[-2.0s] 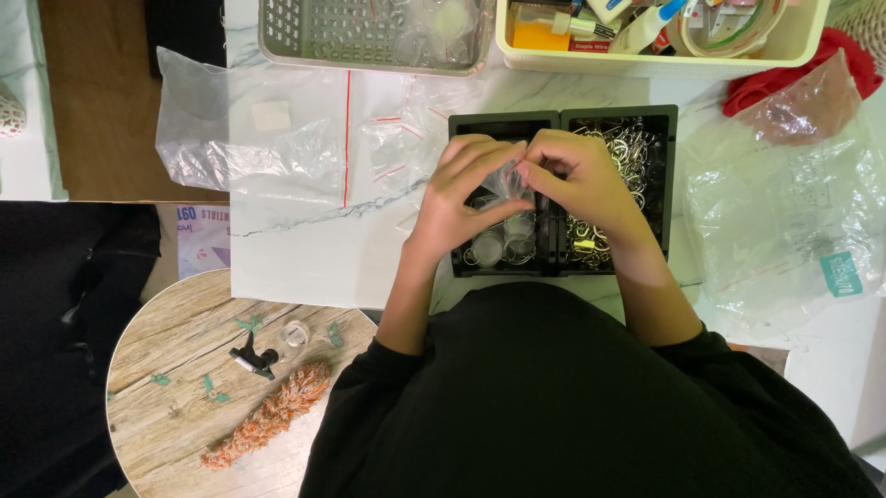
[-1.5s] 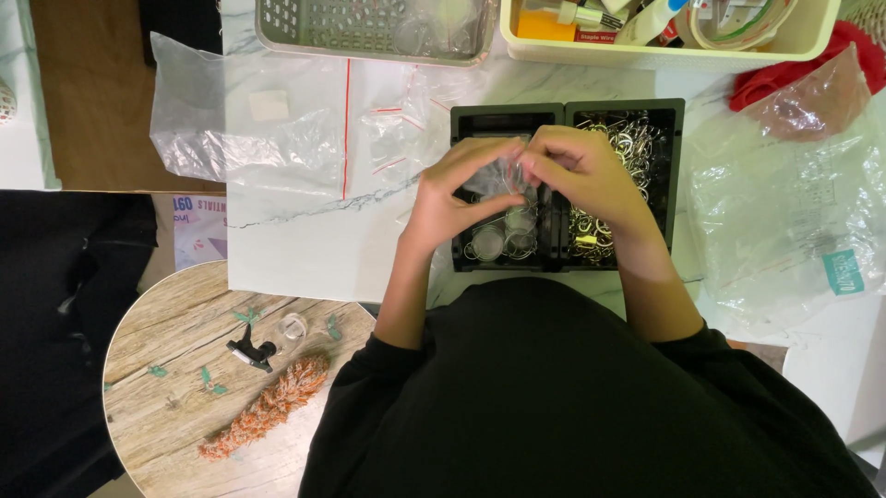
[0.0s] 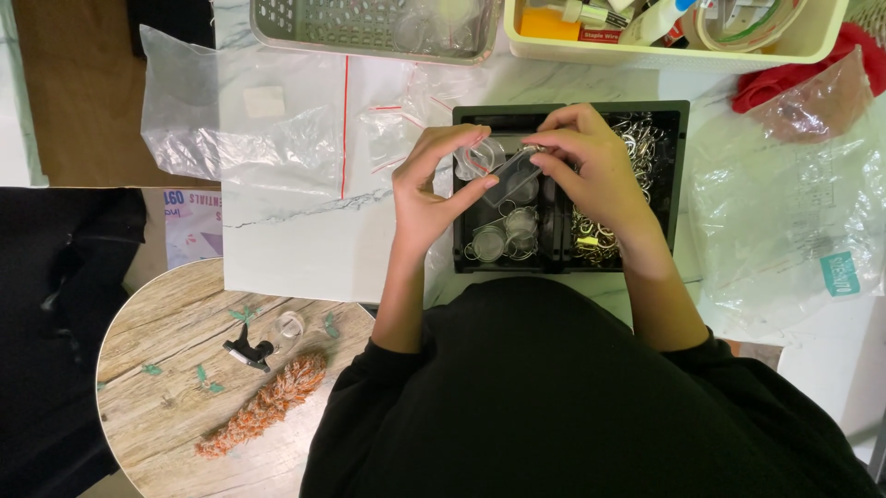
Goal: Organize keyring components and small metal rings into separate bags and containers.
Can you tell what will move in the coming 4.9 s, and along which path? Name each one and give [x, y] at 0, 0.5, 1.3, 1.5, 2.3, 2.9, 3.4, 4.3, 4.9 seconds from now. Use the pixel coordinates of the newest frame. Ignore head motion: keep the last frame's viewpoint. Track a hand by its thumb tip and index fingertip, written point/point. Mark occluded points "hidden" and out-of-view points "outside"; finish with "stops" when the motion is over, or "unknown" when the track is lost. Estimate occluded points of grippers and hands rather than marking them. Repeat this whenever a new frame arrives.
small clear zip bag: [478, 160] [487, 155] [509, 152] [504, 150] [507, 138] [509, 150] [507, 154] [489, 95] [446, 11]
rectangular clear acrylic keyring: [511, 176] [563, 132] [523, 150] [517, 150] [510, 138] [509, 151] [506, 156] [489, 105] hidden
left hand: [496, 179]/[478, 131] [506, 173]/[487, 129] [523, 165]/[509, 127] [525, 160]/[513, 122] [522, 164]/[495, 107] [489, 151]/[479, 125] [510, 160]/[492, 120] [481, 111]/[452, 70] [443, 116]/[436, 94]
right hand: [536, 162]/[529, 139] [613, 114]/[616, 104] [544, 145]/[556, 128] [525, 150]/[548, 137] [534, 143]/[545, 132] [531, 156]/[544, 139] [526, 156]/[532, 140] [512, 126]/[509, 101] [495, 147]/[486, 130]

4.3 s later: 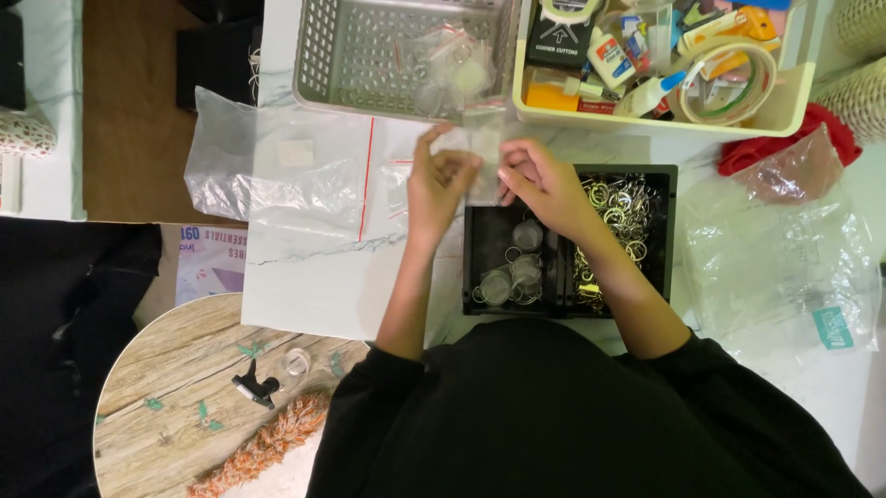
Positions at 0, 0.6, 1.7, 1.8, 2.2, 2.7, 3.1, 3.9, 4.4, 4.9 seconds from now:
small clear zip bag: [483, 149] [446, 80] hidden hidden hidden hidden hidden hidden hidden hidden
small clear zip bag: hidden hidden [473, 176] [475, 177] [486, 203] [478, 202] [478, 185] [497, 183] [494, 206] [477, 200]
left hand: [476, 163]/[451, 128] [442, 166]/[436, 147] [434, 178]/[434, 181] [434, 177]/[435, 184] [467, 195]/[464, 192] [458, 191]/[461, 184] [433, 175]/[421, 156] [484, 202]/[499, 163] [506, 229]/[498, 174] [490, 227]/[480, 166]
right hand: [504, 175]/[501, 154] [488, 193]/[481, 179] [500, 184]/[505, 188] [504, 185]/[508, 193] [503, 186]/[499, 167] [502, 193]/[495, 177] [506, 199]/[509, 200] [509, 191]/[521, 193] [510, 194]/[515, 204] [498, 275]/[478, 256]

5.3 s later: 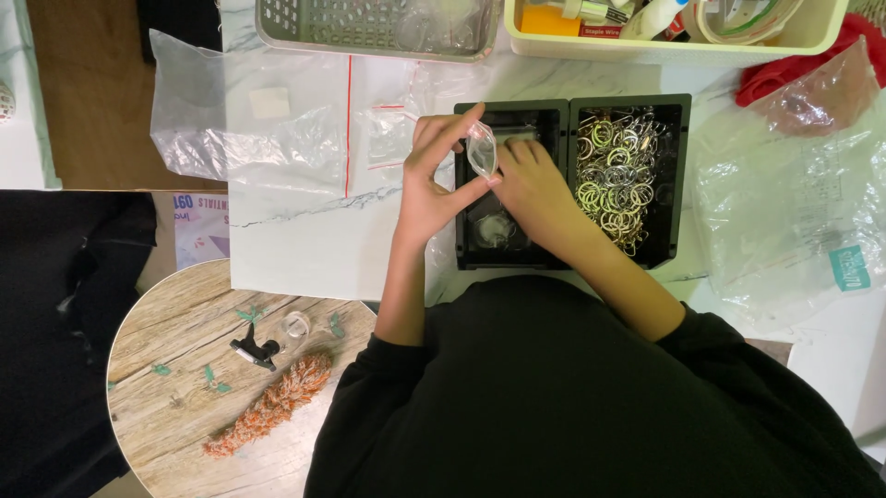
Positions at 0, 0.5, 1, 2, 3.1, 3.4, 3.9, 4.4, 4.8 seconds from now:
small clear zip bag: [480, 151] [486, 152] [480, 152] [508, 164] [496, 161] hidden hidden hidden [511, 179]
round clear acrylic keyring: hidden hidden [524, 157] [549, 123] [531, 153] [549, 144] [558, 143] [562, 132] [560, 123]
left hand: [497, 180]/[479, 107] [501, 181]/[487, 110] [498, 177]/[481, 107] [542, 185]/[506, 103] [498, 145]/[504, 117] [508, 199]/[537, 147] [514, 174]/[536, 151] [529, 182]/[527, 171] [509, 158]/[503, 152]
right hand: [503, 188]/[490, 162] [501, 194]/[503, 190] [519, 174]/[528, 155] [550, 132]/[559, 115] [533, 158]/[531, 138] [547, 159]/[547, 136] [557, 154]/[563, 127] [567, 144]/[571, 111] [577, 128]/[587, 106]

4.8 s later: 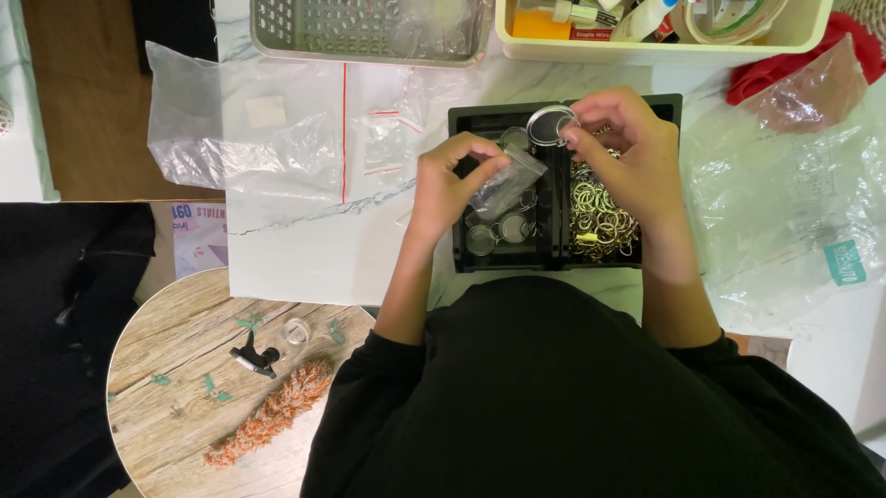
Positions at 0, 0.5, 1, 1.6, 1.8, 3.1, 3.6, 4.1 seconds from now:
small clear zip bag: [505, 183] [500, 180] [505, 162] [513, 153] [514, 154] [513, 161] stops
round clear acrylic keyring: [551, 126] [534, 148] [519, 150] [521, 149] [519, 150] [514, 164] [512, 170] [507, 168]
left hand: [503, 162]/[496, 156] [496, 153]/[489, 146] [498, 143]/[497, 128] [530, 166]/[511, 113] [531, 164]/[507, 111] [497, 150]/[494, 133] [513, 160]/[502, 139] [496, 154]/[487, 120]
right hand: [569, 131]/[578, 109] [554, 152]/[553, 126] [536, 158]/[534, 134] [536, 148]/[541, 123] [540, 147]/[542, 124] [543, 145]/[551, 138] [533, 155]/[540, 131] [522, 151]/[519, 128]

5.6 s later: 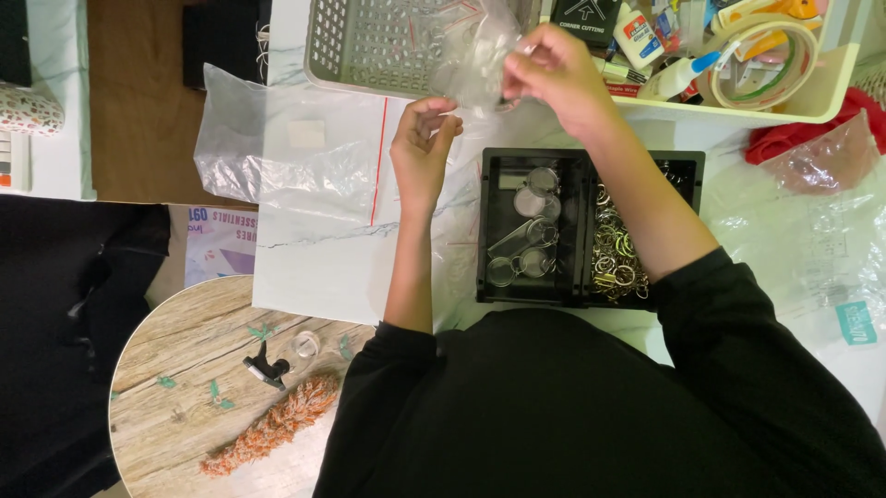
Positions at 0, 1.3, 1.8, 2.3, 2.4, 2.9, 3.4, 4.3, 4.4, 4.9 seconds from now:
small clear zip bag: [479, 66] [472, 48] [472, 48] [472, 48] [472, 48] hidden hidden hidden hidden hidden
small clear zip bag: hidden [478, 155] [520, 168] [526, 178] [523, 164] [501, 162] [508, 164] [504, 169] [500, 164] [493, 162]
left hand: [453, 118]/[444, 102] [473, 152]/[457, 129] [498, 164]/[483, 136] [498, 177]/[486, 145] [495, 174]/[481, 145] [507, 175]/[491, 171] [510, 174]/[503, 167] [515, 185]/[502, 133] [512, 182]/[497, 128] [506, 184]/[484, 125]
right hand: [511, 61]/[516, 57] [507, 140]/[503, 131] [554, 150]/[550, 151] [562, 146]/[570, 129] [560, 146]/[568, 136] [503, 198]/[507, 172] [524, 172]/[529, 169] [533, 179]/[533, 175] [531, 224]/[526, 208] [525, 230]/[529, 214]

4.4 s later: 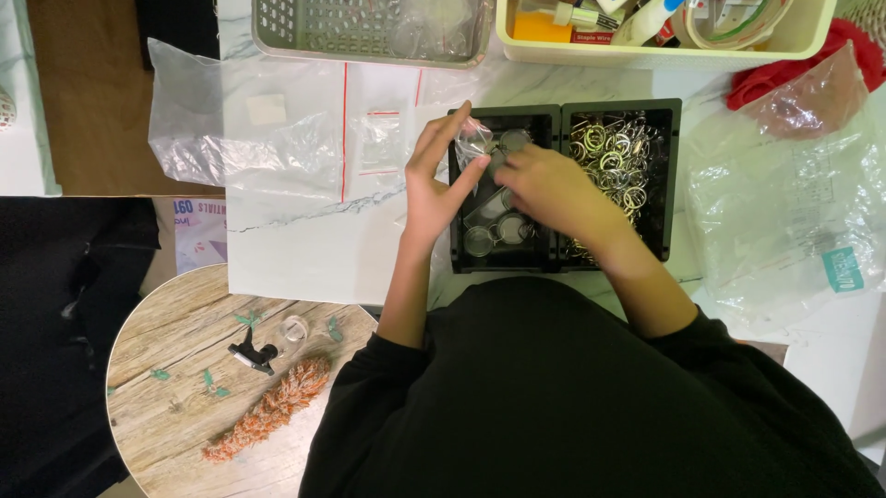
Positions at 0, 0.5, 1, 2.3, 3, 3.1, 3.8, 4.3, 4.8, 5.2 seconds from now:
small clear zip bag: [472, 142] [465, 140] [477, 142] [503, 153] [508, 156] [510, 153] [504, 152] [500, 151] [501, 162] [495, 163]
round clear acrylic keyring: hidden [493, 171] [521, 135] [525, 135] [523, 137] [520, 138] [507, 152] [500, 155] [497, 171] [493, 172]
left hand: [487, 160]/[465, 103] [480, 163]/[451, 101] [490, 166]/[473, 108] [511, 169]/[494, 110] [527, 177]/[499, 109] [531, 169]/[501, 106] [525, 163]/[499, 107] [520, 169]/[494, 106] [482, 153]/[476, 145] [491, 163]/[481, 142]
right hand: [512, 201]/[506, 185] [506, 208]/[510, 191] [534, 140]/[536, 127] [521, 137]/[539, 111] [523, 140]/[548, 122] [521, 140]/[542, 125] [516, 152]/[522, 132] [524, 153]/[528, 141] [524, 153]/[535, 130] [511, 161]/[517, 140]

